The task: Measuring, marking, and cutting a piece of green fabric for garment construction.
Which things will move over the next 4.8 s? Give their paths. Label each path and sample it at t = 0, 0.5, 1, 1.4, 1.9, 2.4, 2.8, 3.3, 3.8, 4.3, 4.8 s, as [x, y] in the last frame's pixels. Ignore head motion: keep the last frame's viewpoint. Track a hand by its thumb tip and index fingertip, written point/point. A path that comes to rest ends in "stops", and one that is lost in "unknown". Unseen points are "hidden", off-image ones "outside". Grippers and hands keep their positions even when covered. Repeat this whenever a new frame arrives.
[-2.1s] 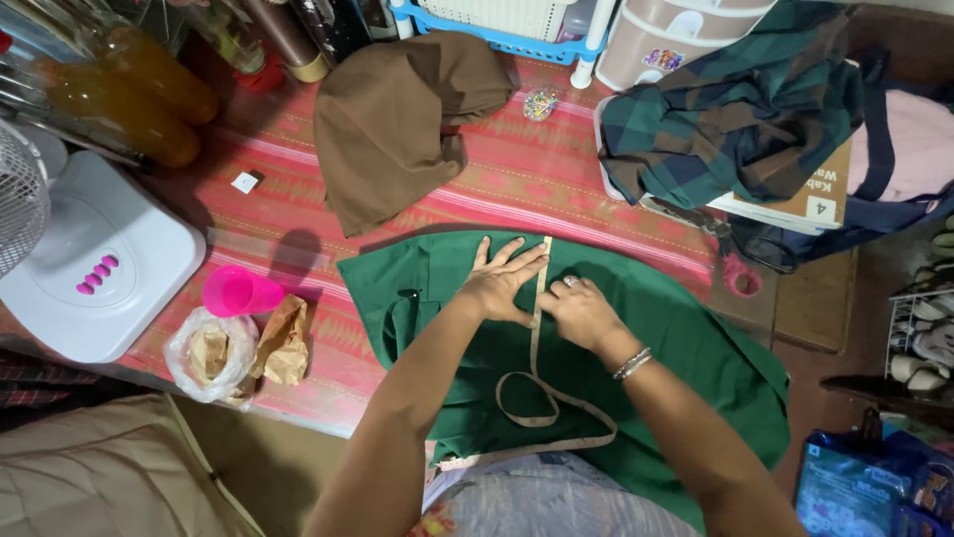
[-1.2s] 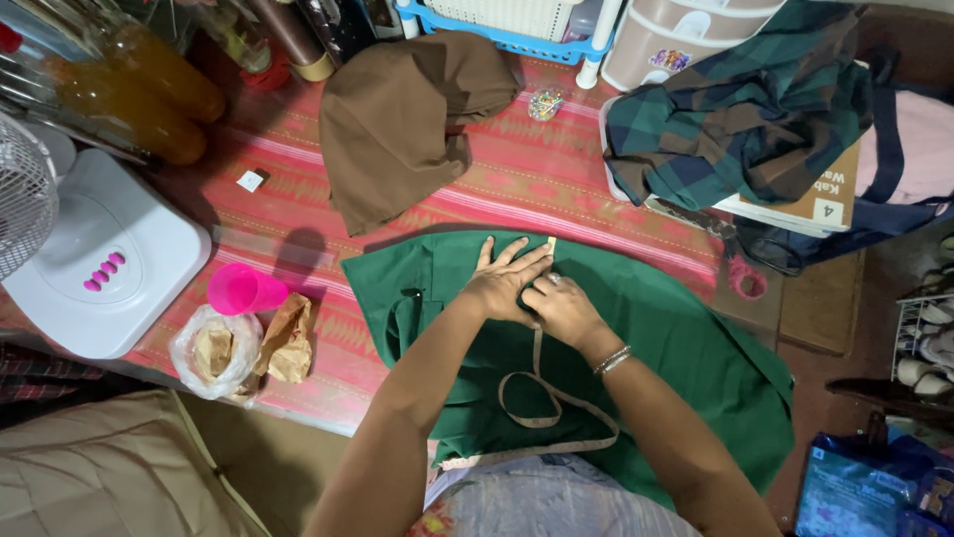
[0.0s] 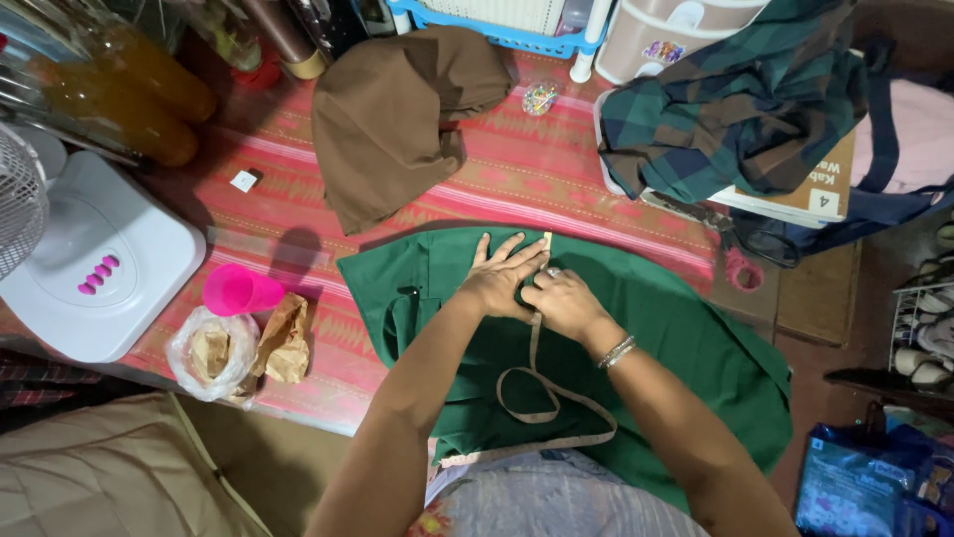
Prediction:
beige measuring tape: [534, 368] [533, 369] [533, 369] [528, 373] [505, 358] [537, 381] [550, 382] [544, 386] [541, 380] [543, 379] [550, 379]
yellow tailor's chalk: [555, 294] [554, 297] [544, 299] [688, 344] [722, 346] [709, 345] stops
left hand: [535, 322]/[547, 255] [536, 322]/[549, 254] [535, 323]/[548, 255] [532, 329]/[544, 261] [505, 344]/[506, 272] [582, 352]/[591, 284] [603, 327]/[607, 274] [598, 326]/[604, 275] [595, 324]/[605, 271] [599, 324]/[607, 274] [600, 333]/[610, 273]
right hand: [533, 308]/[529, 301] [554, 298]/[552, 296] [556, 308]/[544, 302] [686, 346]/[686, 339] [716, 347]/[725, 345] [702, 348]/[714, 340] [702, 347]/[711, 342] [701, 348]/[715, 345] [700, 346]/[715, 342] [703, 349]/[712, 346] [706, 350]/[716, 347]

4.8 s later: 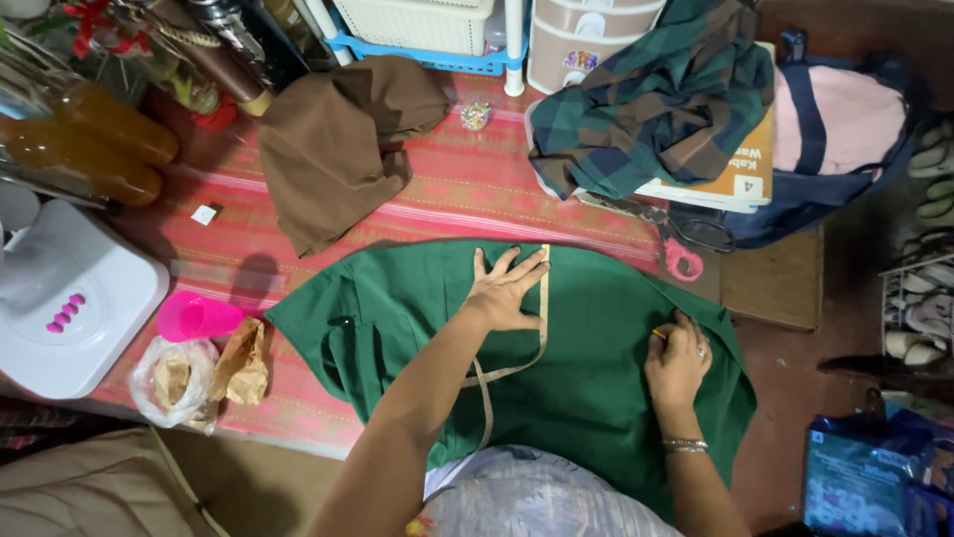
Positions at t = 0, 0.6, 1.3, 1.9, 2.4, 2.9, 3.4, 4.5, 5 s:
yellow tailor's chalk: [657, 334] [582, 264] [567, 237] [550, 300] [553, 301] [555, 301] hidden [562, 300] [561, 299]
right hand: [653, 337]/[662, 333] [575, 267]/[573, 251] [562, 240]/[560, 229] [555, 305]/[552, 307] [556, 316]/[548, 313] [556, 301]/[552, 303] [539, 317]/[536, 312] [562, 301]/[557, 294] [558, 301]/[554, 293]

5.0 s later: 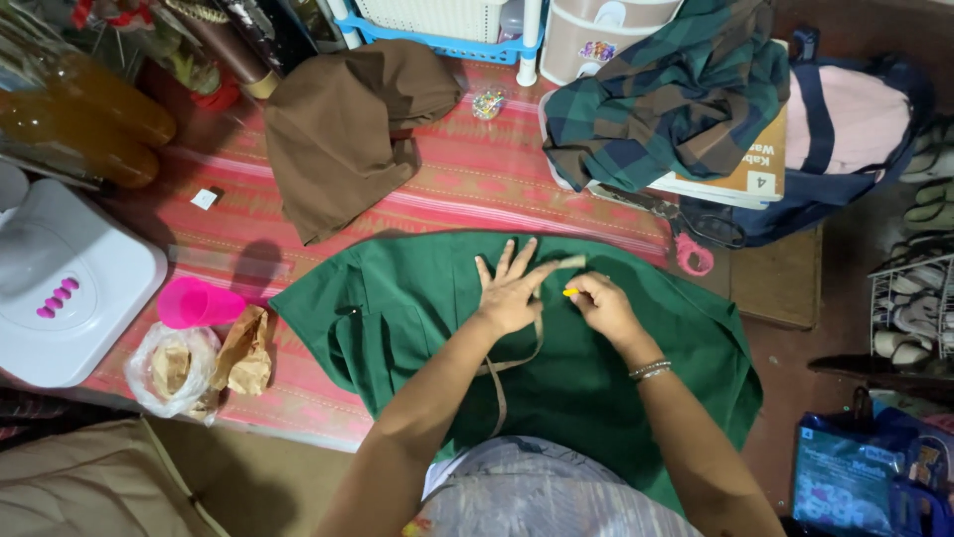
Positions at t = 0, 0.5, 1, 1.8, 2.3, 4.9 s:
green fabric: [535, 349] [535, 349] [535, 349] [535, 349] [535, 349] outside
yellow tailor's chalk: [571, 292] [548, 295] hidden hidden [767, 376] hidden
left hand: [540, 305]/[557, 266] [540, 298]/[533, 261] [538, 298]/[529, 261] [537, 295]/[528, 258] [524, 267]/[523, 268] [162, 412]/[165, 414]
right hand: [568, 294]/[564, 285] [552, 298]/[550, 298] [552, 307]/[545, 303] [557, 295]/[546, 291] [763, 380]/[767, 370] outside

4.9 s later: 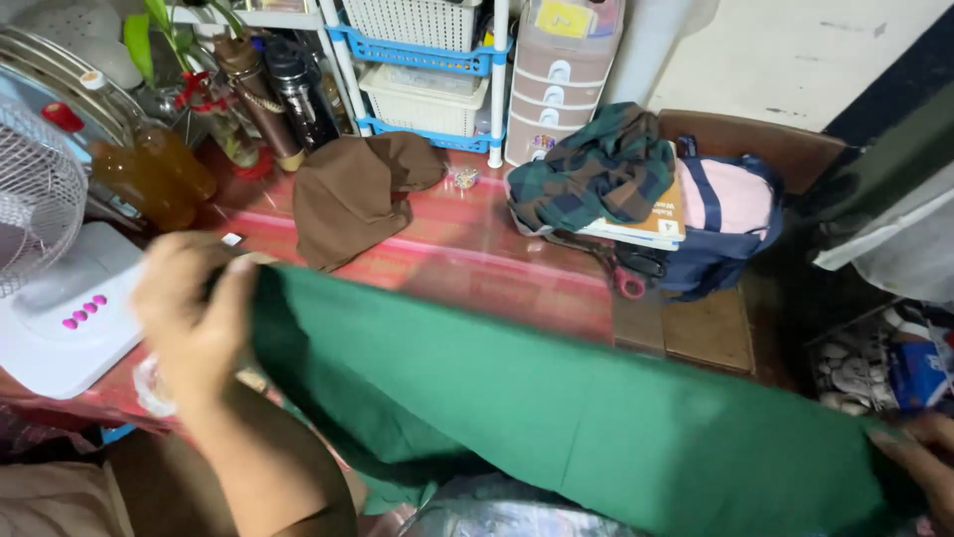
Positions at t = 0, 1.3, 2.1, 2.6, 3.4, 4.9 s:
green fabric: [559, 410] [515, 361] stops
beige measuring tape: hidden [499, 276] [525, 350] [496, 355] [511, 346] [504, 357]
left hand: [250, 255]/[247, 263] [505, 252]/[502, 254] [512, 277]/[504, 274] [508, 291]/[515, 287] [507, 309]/[511, 282] [504, 314]/[511, 274]
right hand: [854, 469]/[855, 400] [535, 335]/[533, 317] [534, 400]/[534, 417] [517, 410]/[521, 424] [510, 419]/[521, 431] [516, 268]/[509, 266]

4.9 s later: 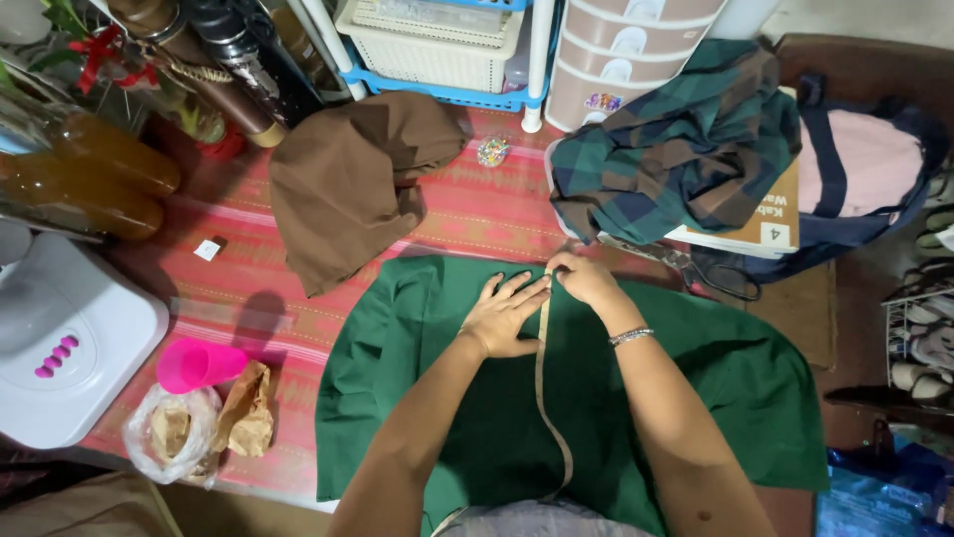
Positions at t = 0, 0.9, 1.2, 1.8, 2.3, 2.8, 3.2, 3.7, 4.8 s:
right hand: [555, 272]/[545, 265] [558, 328]/[552, 322] [553, 330]/[546, 327] [551, 331]/[544, 328] [540, 340]/[542, 338] [560, 323]/[555, 319] [552, 328]/[548, 329] [556, 334]/[549, 333] [531, 337]/[532, 333]

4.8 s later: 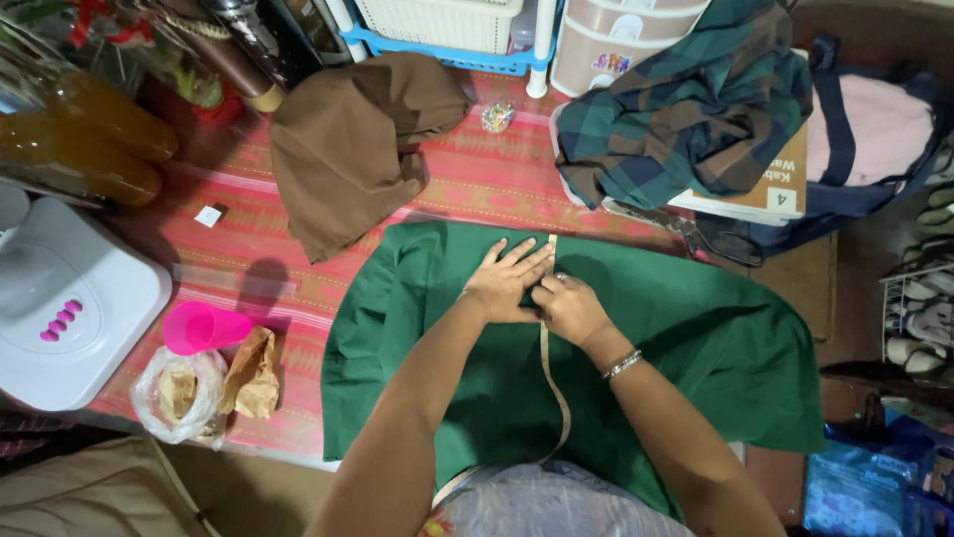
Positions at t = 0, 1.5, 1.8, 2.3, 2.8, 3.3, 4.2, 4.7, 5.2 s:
green fabric: [556, 348] [556, 348] [554, 370] stops
beige measuring tape: [546, 362] [544, 370] [509, 380] [533, 399] [556, 390] [564, 382] stops
yellow tailor's chalk: hidden [649, 331] [639, 348] [622, 377] [623, 377] [630, 377] [618, 286] [612, 241] [618, 264]
left hand: [540, 322]/[554, 259] [539, 327]/[550, 264] [508, 341]/[519, 278] [552, 348]/[554, 290] [583, 341]/[599, 286] [590, 331]/[599, 275] [591, 328]/[597, 274] [594, 328]/[598, 272] [595, 337]/[597, 275]
right hand: [539, 306]/[540, 302] [645, 331]/[643, 326] [629, 395]/[629, 391] [621, 382]/[622, 382] [621, 384]/[623, 381] [627, 384]/[629, 381] [628, 354]/[630, 352] [606, 243]/[605, 239] [612, 266]/[612, 257]

